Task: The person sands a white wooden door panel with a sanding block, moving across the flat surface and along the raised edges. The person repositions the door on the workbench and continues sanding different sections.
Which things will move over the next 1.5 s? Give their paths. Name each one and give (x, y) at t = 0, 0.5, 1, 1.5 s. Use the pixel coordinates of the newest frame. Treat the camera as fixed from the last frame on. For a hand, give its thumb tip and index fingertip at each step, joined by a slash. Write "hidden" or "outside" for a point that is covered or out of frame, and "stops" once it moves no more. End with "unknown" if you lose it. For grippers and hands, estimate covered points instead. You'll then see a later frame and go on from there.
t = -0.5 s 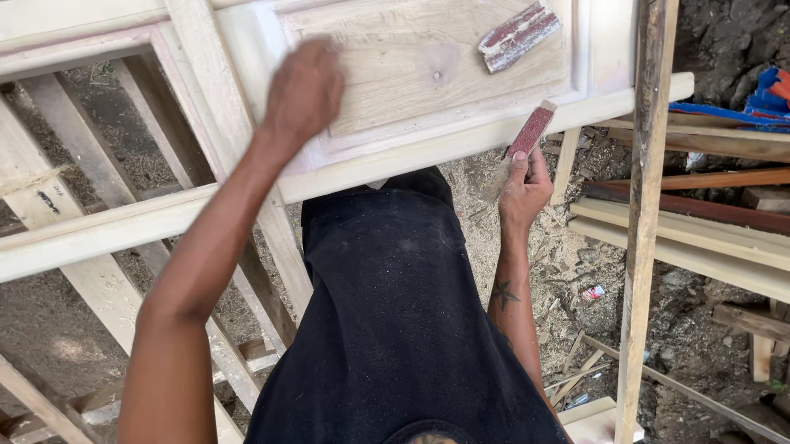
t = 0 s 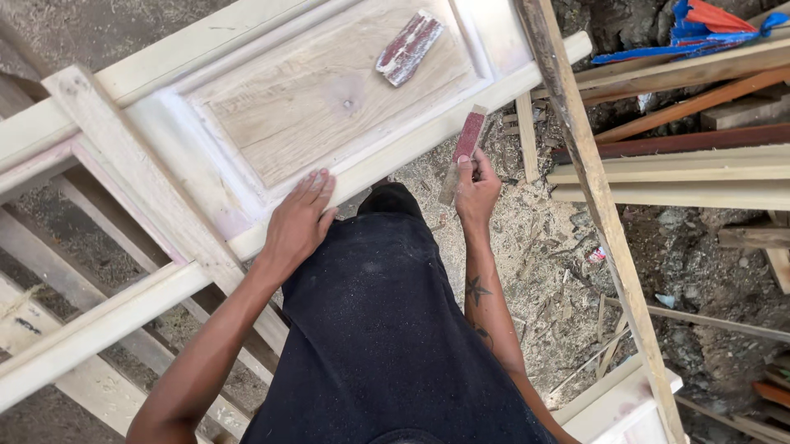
thin wooden sanding stick with red sandpaper: (468, 139) (510, 130) (545, 91) (568, 112)
left hand: (337, 208)/(332, 175) (416, 150)/(433, 121) (483, 121)/(485, 84) (478, 123)/(490, 79)
right hand: (464, 158)/(465, 145) (503, 147)/(509, 137) (542, 110)/(547, 95) (561, 127)/(566, 117)

